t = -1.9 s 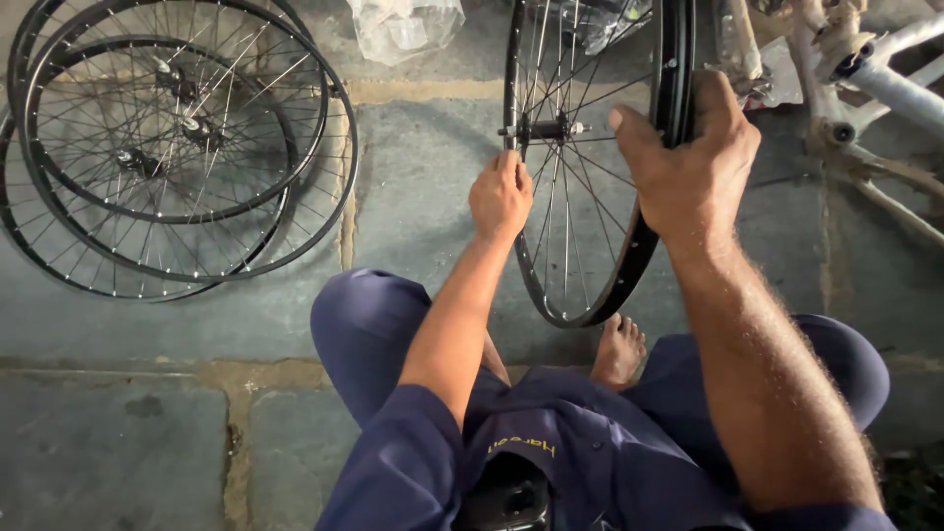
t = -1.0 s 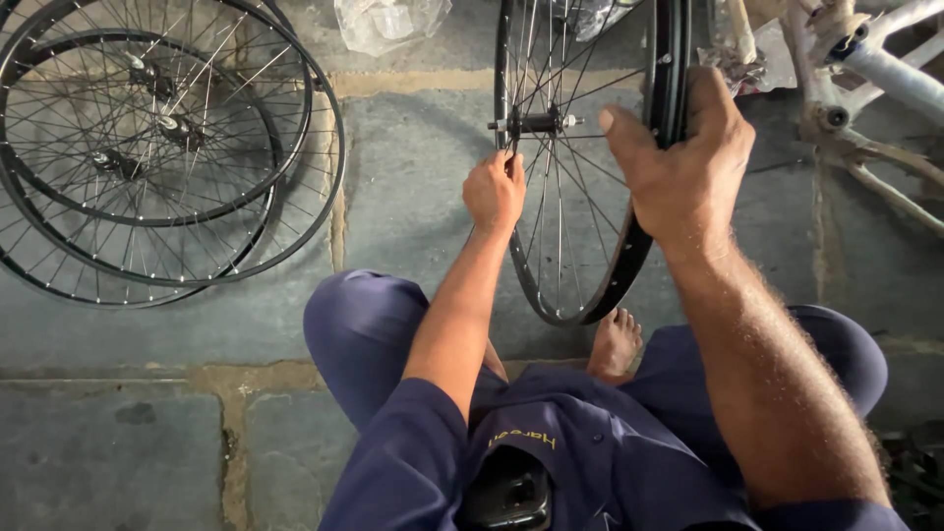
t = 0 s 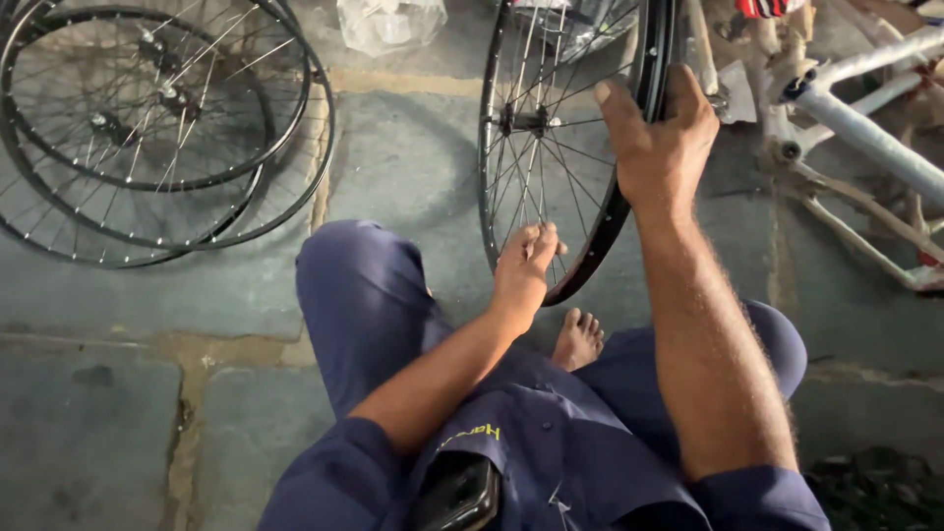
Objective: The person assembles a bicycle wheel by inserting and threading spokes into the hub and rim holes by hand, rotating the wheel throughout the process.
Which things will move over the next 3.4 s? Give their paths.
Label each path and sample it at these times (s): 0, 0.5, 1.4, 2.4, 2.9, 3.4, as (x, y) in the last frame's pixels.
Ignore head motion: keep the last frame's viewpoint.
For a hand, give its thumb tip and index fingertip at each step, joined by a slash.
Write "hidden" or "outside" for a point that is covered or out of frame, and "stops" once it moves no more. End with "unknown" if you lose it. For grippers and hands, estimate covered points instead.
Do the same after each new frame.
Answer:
black spoked bicycle wheel: (572, 121) (596, 119) (555, 111) (561, 110) (566, 110) (560, 116)
left hand: (550, 232)/(559, 230) (607, 192)/(601, 187) (583, 190)/(579, 184) (580, 196)/(580, 181) (584, 196)/(585, 181) (591, 199)/(587, 188)
right hand: (607, 88)/(639, 107) (648, 252)/(642, 234) (595, 222)/(604, 205) (585, 298)/(577, 285) (603, 287)/(599, 274) (628, 256)/(626, 244)

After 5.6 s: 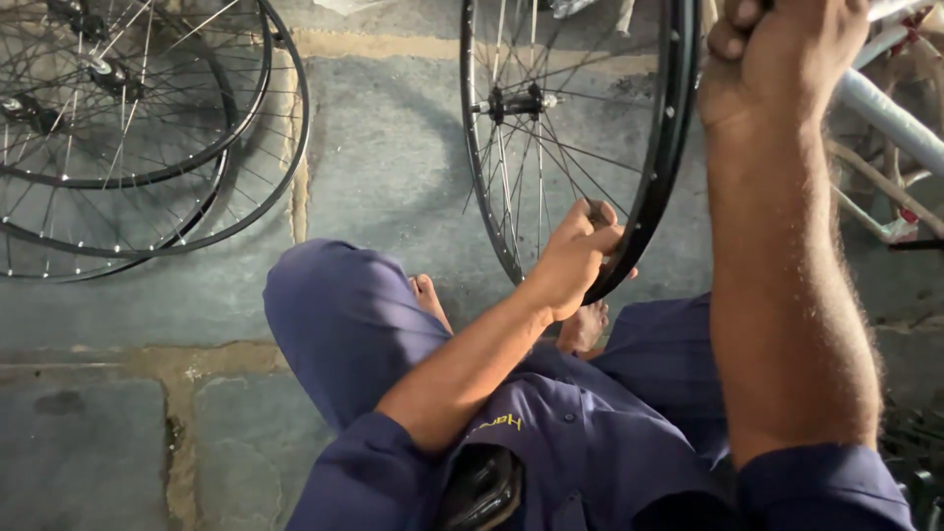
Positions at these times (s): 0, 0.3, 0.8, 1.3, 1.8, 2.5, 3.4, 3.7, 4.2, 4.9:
black spoked bicycle wheel: (572, 103) (558, 106) (575, 99) (587, 102) (585, 106) (586, 101) (587, 99) (577, 95) (582, 103) (575, 84)
left hand: (624, 226)/(614, 222) (614, 216)/(612, 210) (604, 196)/(603, 188) (613, 205)/(612, 194) (613, 203)/(612, 194) (617, 203)/(614, 196) (617, 208)/(615, 196) (607, 196)/(609, 185) (617, 204)/(615, 191) (619, 191)/(619, 177)
right hand: outside (695, 156)/(699, 171) (644, 265)/(650, 253) (634, 236)/(641, 222) (631, 236)/(639, 225) (631, 230)/(653, 225) (633, 236)/(669, 224) (639, 193)/(664, 177) (647, 84)/(699, 65) (635, 67)/(685, 42)

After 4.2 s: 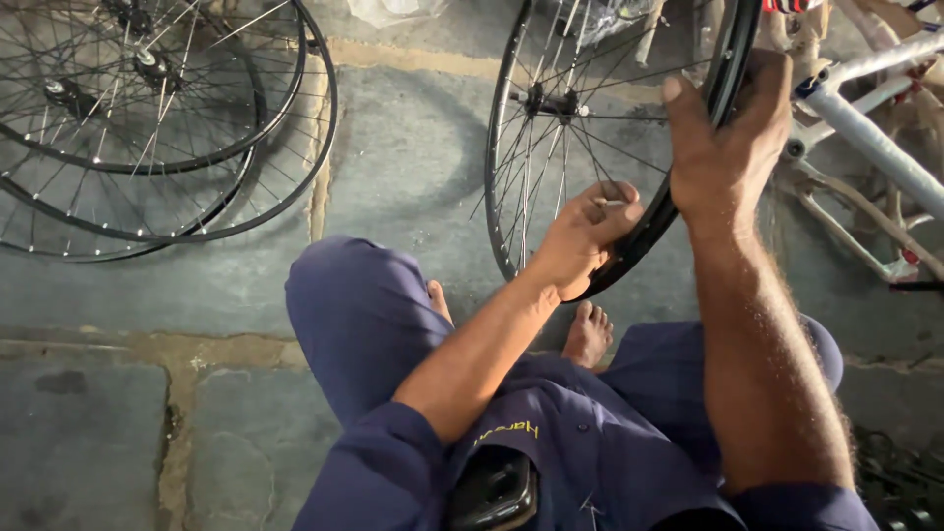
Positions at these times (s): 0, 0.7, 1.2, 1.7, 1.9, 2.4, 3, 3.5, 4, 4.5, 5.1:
black spoked bicycle wheel: (611, 106) (605, 87) (605, 91) (605, 92) (605, 91) (607, 94) (607, 112) stops
left hand: (637, 208)/(635, 196) (640, 195)/(639, 182) (510, 169)/(500, 162) (561, 220)/(538, 215) (567, 221)/(537, 218) (610, 231)/(612, 220) (620, 210)/(618, 203) (616, 210)/(612, 201) (613, 211)/(610, 205) stops
right hand: (678, 91)/(731, 76) (669, 73)/(720, 52) (671, 70)/(722, 46) (677, 68)/(729, 22) (677, 82)/(747, 9) (709, 35)/(734, 21) (632, 289)/(623, 284) (652, 285)/(647, 259) (643, 281)/(656, 272) (638, 243)/(650, 229) (637, 246)/(645, 232)

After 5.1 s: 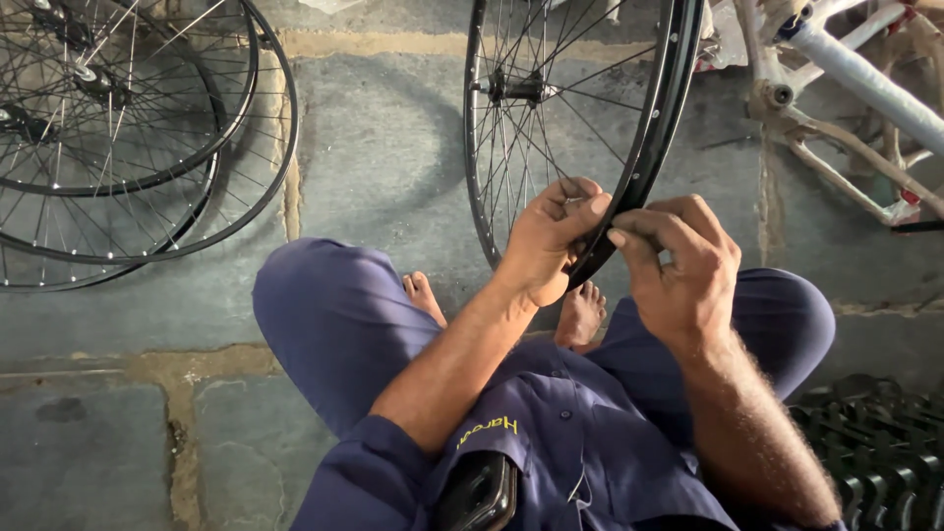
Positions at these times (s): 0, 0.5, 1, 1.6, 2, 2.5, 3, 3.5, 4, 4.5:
black spoked bicycle wheel: (575, 91) (593, 85) (588, 100) (491, 143) (542, 121) (502, 106) (408, 111) (525, 58) (613, 102) (541, 115)
left hand: (596, 200)/(595, 192) (610, 197)/(609, 191) (590, 225)/(586, 205) (470, 259)/(469, 254) (528, 272)/(534, 259) (496, 268)/(505, 260) (455, 231)/(459, 224) (522, 193)/(532, 183) (602, 220)/(604, 200) (550, 200)/(526, 183)
right hand: (618, 230)/(625, 215) (629, 219)/(674, 202) (771, 219)/(788, 212) (641, 161)/(667, 129) (645, 198)/(649, 184) (616, 207)/(639, 181) (617, 143)/(650, 118) (627, 243)/(624, 236) (670, 258)/(667, 260) (630, 83)/(635, 75)

